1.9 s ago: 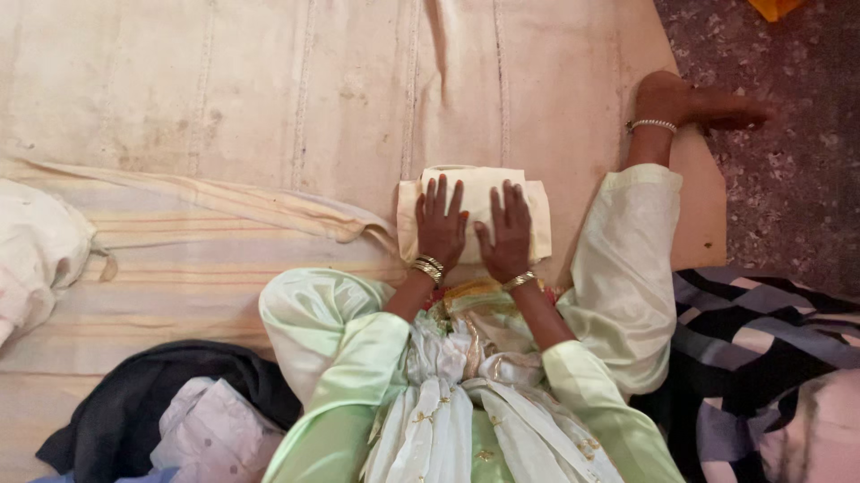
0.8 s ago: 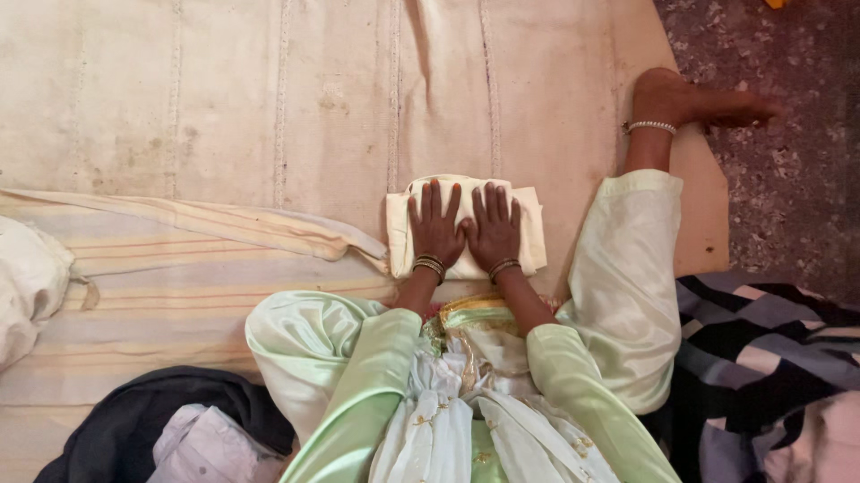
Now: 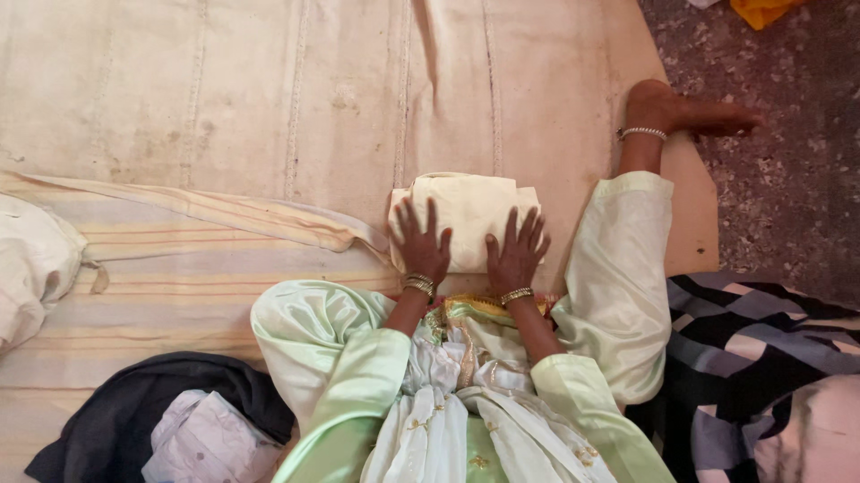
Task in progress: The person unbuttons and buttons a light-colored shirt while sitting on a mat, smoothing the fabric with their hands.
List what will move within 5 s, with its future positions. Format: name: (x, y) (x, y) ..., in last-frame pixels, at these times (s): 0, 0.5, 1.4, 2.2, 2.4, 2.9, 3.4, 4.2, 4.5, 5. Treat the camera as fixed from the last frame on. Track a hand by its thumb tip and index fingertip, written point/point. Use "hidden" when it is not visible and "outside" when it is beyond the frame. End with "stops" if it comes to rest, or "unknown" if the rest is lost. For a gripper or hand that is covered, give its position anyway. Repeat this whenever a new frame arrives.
folded cream garment: (465, 223) (465, 223) (506, 229) outside outside (858, 450) stops
pale lavender button-up shirt: (208, 440) (208, 440) (208, 440) (208, 440) (208, 440) (208, 440) (208, 440) (170, 466) (208, 438) (337, 317)
left hand: (449, 228)/(430, 199) (461, 207)/(447, 171) (483, 228)/(461, 216) outside outside outside (540, 380)/(542, 337) (223, 459)/(195, 464) (246, 442)/(228, 429) (381, 362)/(329, 341)
right hand: (489, 236)/(516, 209) (464, 202)/(484, 174) (526, 242)/(536, 235) outside outside outside (529, 373)/(526, 351) (221, 456)/(219, 445) (218, 425)/(223, 421) (404, 298)/(401, 284)

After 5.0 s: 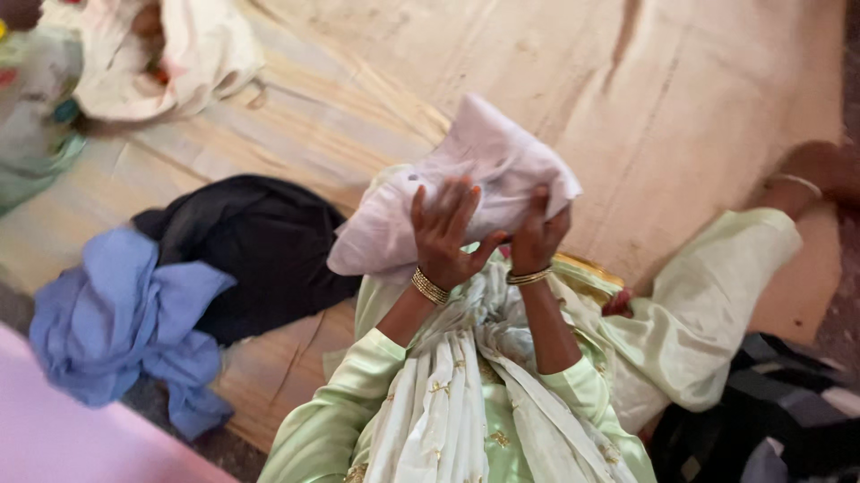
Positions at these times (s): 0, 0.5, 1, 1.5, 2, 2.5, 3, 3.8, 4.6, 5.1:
pale lavender button-up shirt: (457, 188) (577, 235) (606, 237) (701, 262) (637, 247) (596, 155) (599, 140) (609, 175) (544, 208) (556, 211)
left hand: (500, 229)/(472, 185) (520, 234)/(495, 198) (526, 204)/(514, 204) (572, 241)/(570, 176) (556, 227)/(570, 220) (534, 233)/(510, 202) (553, 260)/(554, 250) (503, 203)/(500, 211) (439, 137)/(443, 143) (471, 94)/(468, 92)
right hand: (540, 189)/(539, 178) (608, 246)/(625, 236) (642, 249)/(718, 244) (730, 276)/(756, 272) (739, 250)/(734, 244) (630, 230)/(684, 224) (598, 239)/(592, 231) (662, 275)/(659, 263) (646, 246)/(643, 238) (677, 145)/(683, 154)

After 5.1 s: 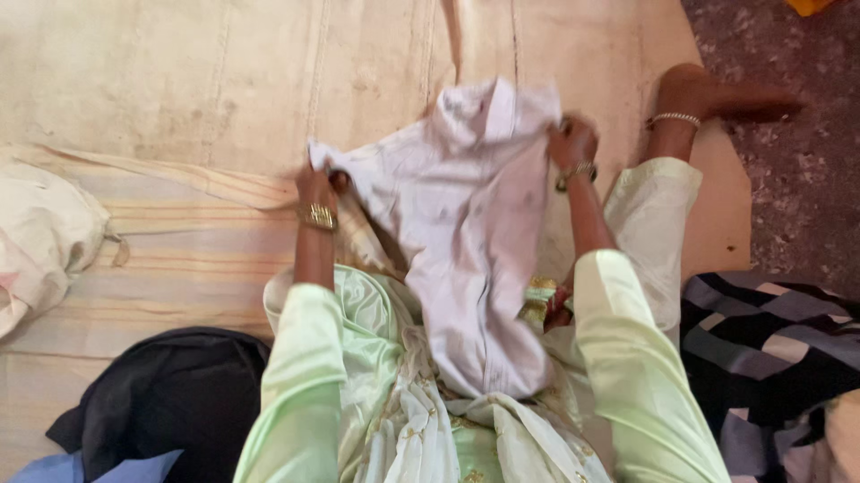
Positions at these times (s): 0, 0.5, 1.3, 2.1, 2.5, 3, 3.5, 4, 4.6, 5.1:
pale lavender button-up shirt: (468, 228) (471, 172) (471, 172) (471, 197) (473, 195) (472, 194) (472, 194) (470, 193) (466, 191) (473, 197)
left hand: (329, 155)/(326, 154) (428, 227)/(401, 219) (437, 280)/(424, 262) (486, 280)/(481, 280) (483, 281)/(483, 278) (484, 282)/(479, 281) (483, 288)/(484, 282) (478, 239)/(474, 240) (476, 245)/(475, 245) (480, 258)/(480, 257)
right hand: (548, 125)/(558, 131) (534, 210)/(562, 194) (518, 295)/(522, 279) (495, 287)/(494, 283) (494, 286)/(491, 280) (491, 287)/(494, 287) (492, 281)/(493, 284) (490, 282)/(493, 279) (487, 249)/(489, 246) (492, 251)/(491, 256)

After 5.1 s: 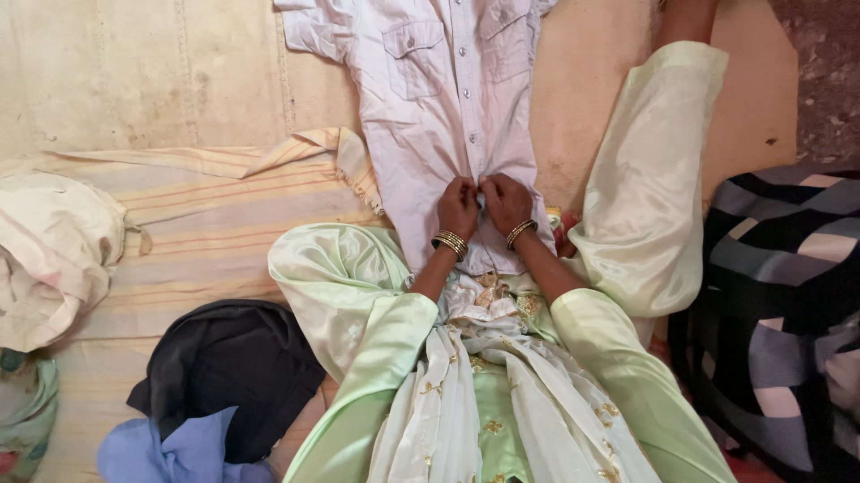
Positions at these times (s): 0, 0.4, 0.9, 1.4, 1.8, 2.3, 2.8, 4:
pale lavender button-up shirt: (457, 123) (445, 129) (446, 148) (448, 150) (444, 137) (446, 140) (445, 146) (438, 146)
left hand: (472, 188)/(472, 187) (419, 204)/(384, 189) (373, 248)/(363, 225) (447, 193)/(442, 181) (472, 188)/(465, 192) (473, 195)/(469, 196) (470, 200)/(468, 202) (461, 174)/(460, 171)
right hand: (483, 178)/(484, 185) (519, 175)/(547, 156) (534, 234)/(548, 214) (511, 209)/(518, 192) (480, 198)/(479, 190) (480, 195)/(478, 189) (477, 199)/(478, 196) (463, 176)/(463, 169)

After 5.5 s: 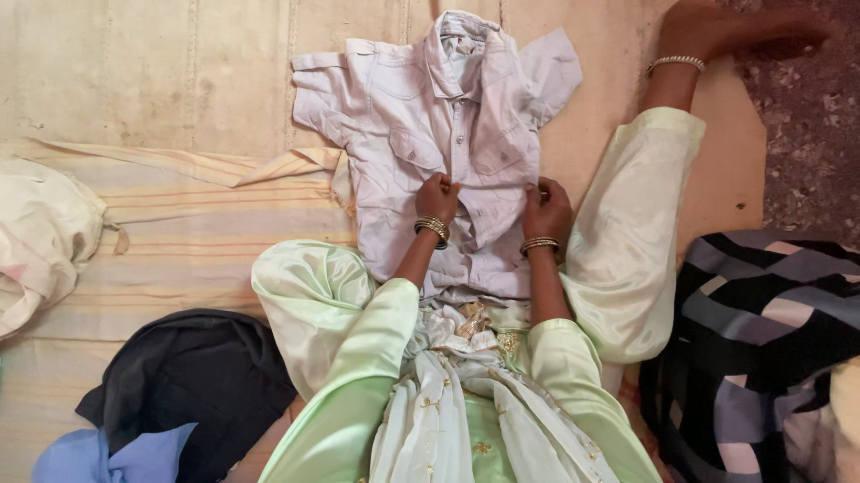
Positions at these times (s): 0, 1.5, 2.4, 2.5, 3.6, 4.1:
left hand: (458, 185)/(449, 189) (456, 207)/(453, 207) (454, 215)/(451, 219) (457, 212)/(451, 218) (459, 192)/(455, 193) (464, 188)/(456, 187)
right hand: (525, 186)/(533, 179) (458, 209)/(467, 209) (456, 219)/(456, 215) (457, 213)/(459, 212) (465, 194)/(464, 189) (468, 195)/(463, 189)

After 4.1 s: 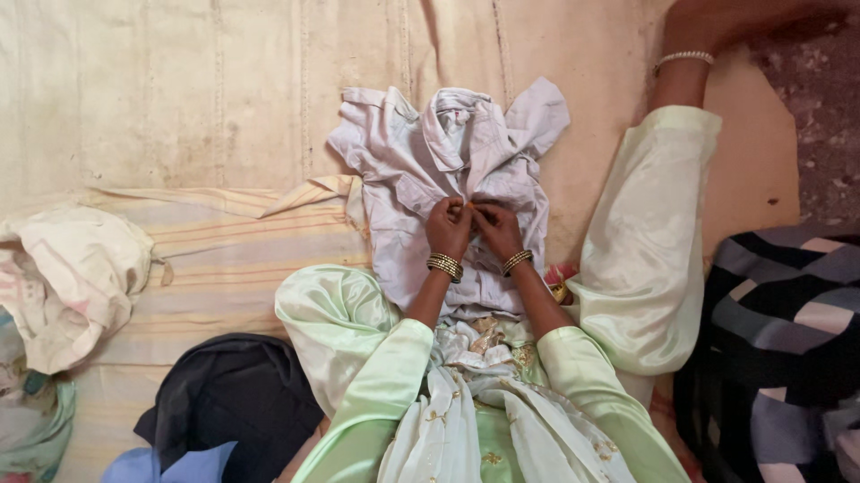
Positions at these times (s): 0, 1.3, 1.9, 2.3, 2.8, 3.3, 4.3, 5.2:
pale lavender button-up shirt: (457, 199) (460, 203) (462, 207) (461, 203) (456, 220) (472, 258) (432, 157) (432, 157)
left hand: (468, 206)/(461, 206) (461, 217)/(461, 216) (467, 217)/(465, 218) (474, 226)/(473, 224) (427, 198)/(406, 182) (449, 302)/(446, 290) (460, 264)/(424, 229) (428, 254)/(404, 225)
right hand: (473, 212)/(469, 207) (472, 216)/(466, 212) (475, 220)/(474, 218) (478, 218)/(475, 220) (460, 252)/(458, 253) (497, 234)/(531, 188) (489, 241)/(513, 200) (509, 240)/(520, 218)

